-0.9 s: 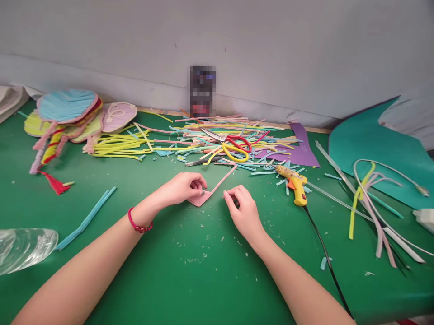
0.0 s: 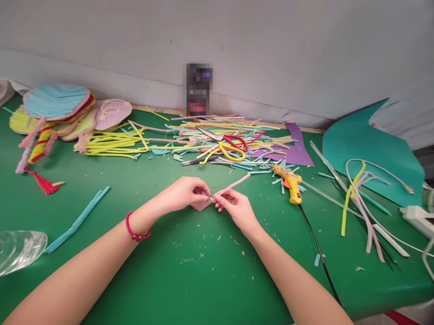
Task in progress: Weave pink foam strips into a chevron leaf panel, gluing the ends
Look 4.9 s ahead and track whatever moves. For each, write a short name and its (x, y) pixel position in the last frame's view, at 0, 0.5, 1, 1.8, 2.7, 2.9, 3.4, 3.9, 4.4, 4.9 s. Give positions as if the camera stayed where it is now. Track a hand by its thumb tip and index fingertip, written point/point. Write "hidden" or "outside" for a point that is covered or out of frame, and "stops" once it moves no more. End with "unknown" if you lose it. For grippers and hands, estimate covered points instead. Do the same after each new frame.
pink chevron leaf panel: (201, 202) (202, 202) (202, 203) (219, 191) (218, 187) (217, 188) (217, 186) (220, 182) stops
left hand: (211, 198)/(209, 199) (211, 197)/(207, 201) (211, 199)/(208, 203) (208, 190)/(207, 191) (205, 185)/(201, 192) (204, 186)/(199, 193) (203, 183)/(202, 185) (209, 177)/(208, 173) (209, 175)/(208, 173) (210, 176)/(205, 178)
right hand: (214, 196)/(216, 198) (214, 197)/(216, 198) (213, 198)/(216, 199) (233, 182)/(234, 186) (235, 182)/(234, 185) (234, 181)/(234, 185) (233, 183)/(233, 185) (238, 180)/(237, 182) stops

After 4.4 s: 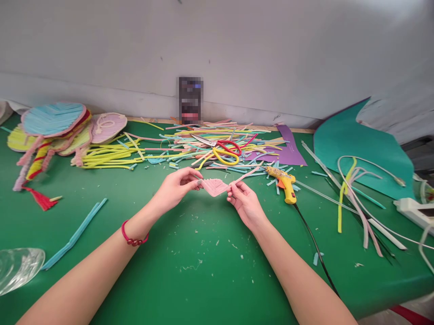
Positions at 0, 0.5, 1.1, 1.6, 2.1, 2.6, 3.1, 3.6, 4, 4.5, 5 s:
pink chevron leaf panel: (215, 187) (215, 189) (215, 187) (214, 188) (213, 187) (213, 188) (206, 195) (206, 195) (207, 196) (205, 197) (202, 195)
left hand: (203, 181)/(202, 179) (204, 183)/(200, 184) (204, 180)/(203, 179) (207, 185)/(203, 183) (205, 180)/(201, 181) (208, 182)/(205, 176) (213, 197)/(212, 195) (212, 197)/(211, 195) (211, 190)/(210, 190) (209, 189)/(207, 188) (205, 189)/(203, 189)
right hand: (231, 185)/(231, 187) (231, 185)/(231, 187) (232, 185)/(232, 186) (230, 186)/(230, 187) (231, 184)/(231, 186) (230, 186)/(230, 188) (223, 191)/(223, 193) (222, 192)/(222, 193) (223, 191)/(223, 192) (220, 193)/(221, 194) (228, 185)/(229, 182)

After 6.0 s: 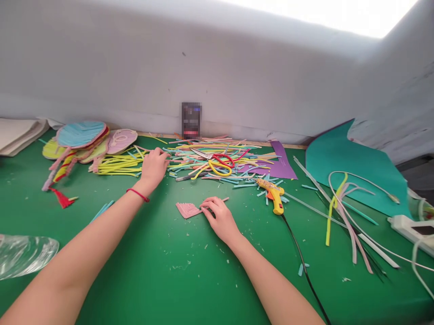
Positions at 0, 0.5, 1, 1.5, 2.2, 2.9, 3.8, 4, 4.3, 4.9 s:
long pink strip: (186, 159) (183, 155) (195, 147) (219, 240) (195, 236) (197, 235) (198, 241) (199, 242) (201, 239) (219, 233)
left hand: (167, 161)/(169, 159) (154, 149)/(154, 150) (148, 181)/(153, 180) (183, 225)/(187, 225) (186, 239)/(192, 218) (188, 241)/(191, 217) (190, 238)/(188, 215) (190, 239)/(188, 216) (191, 239)/(188, 215) (198, 235)/(190, 212)
right hand: (203, 208)/(200, 209) (204, 208)/(200, 209) (227, 205)/(221, 198) (197, 227)/(194, 227) (193, 231)/(194, 239) (198, 233)/(198, 242) (199, 236)/(196, 241) (199, 236)/(196, 241) (199, 235)/(201, 240) (206, 222)/(207, 226)

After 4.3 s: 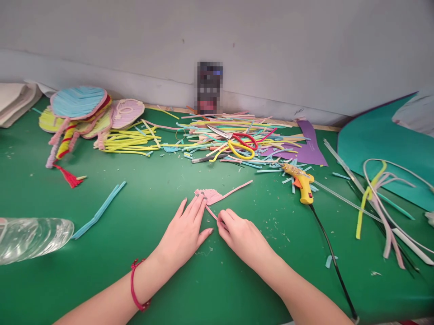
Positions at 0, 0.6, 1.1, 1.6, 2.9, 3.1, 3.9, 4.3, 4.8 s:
long pink strip: (229, 230) (247, 222) (241, 220) (240, 219) (238, 225) stops
left hand: (212, 227)/(206, 201) (219, 222)/(208, 197) (218, 215)/(214, 194) (220, 218)/(215, 198) (213, 215)/(212, 195) stops
right hand: (221, 222)/(222, 227) (228, 209)/(228, 212) (224, 211)/(228, 210) (229, 211)/(230, 219) (226, 215)/(225, 226) (226, 214)/(226, 223) (220, 207)/(222, 215) stops

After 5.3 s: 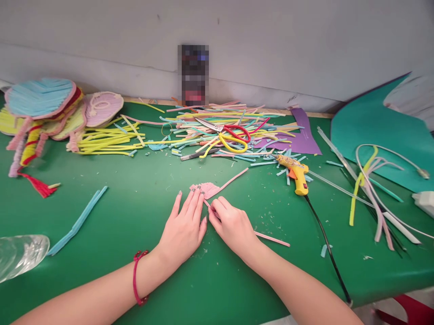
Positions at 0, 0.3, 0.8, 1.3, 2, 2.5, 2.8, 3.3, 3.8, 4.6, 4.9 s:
long pink strip: (233, 223) (235, 223) (238, 217) (240, 206) (228, 183) (228, 187) (230, 190) (225, 196) stops
right hand: (212, 208)/(212, 214) (212, 206)/(213, 212) (213, 202)/(207, 201) (210, 199)/(205, 201) (207, 197)/(205, 200) (225, 189)/(221, 190) (257, 177)/(253, 175) (302, 174)/(301, 179) (238, 144)/(236, 135) (273, 152)/(275, 157) (293, 173)/(300, 179)

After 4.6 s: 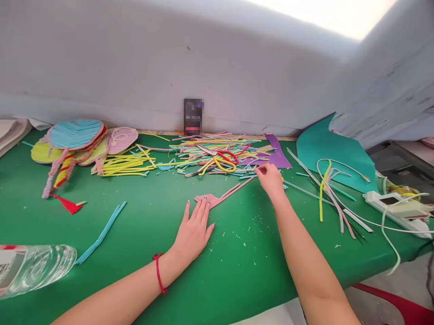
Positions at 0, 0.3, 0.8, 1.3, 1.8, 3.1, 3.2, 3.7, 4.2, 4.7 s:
pink chevron leaf panel: (210, 200) (210, 200) (210, 200) (208, 200) (206, 194) (211, 179) stops
yellow hot glue gun: (278, 180) (276, 181) (281, 173) (256, 175) (254, 175) (244, 184) (244, 184) (245, 184) stops
left hand: (214, 223)/(212, 204) (215, 224)/(213, 206) (214, 223)/(214, 203) (204, 193)/(202, 189) (204, 196)/(203, 196) (218, 178)/(211, 189) (217, 178)/(210, 190) (217, 178)/(209, 190) (217, 177)/(210, 188) (219, 178)/(212, 187)
right hand: (256, 168)/(258, 171) (273, 183)/(280, 188) (281, 179)/(282, 180) (240, 186)/(252, 179) (241, 187)/(254, 181) (238, 196)/(249, 188) (238, 196)/(249, 187) (239, 196)/(249, 189) stops

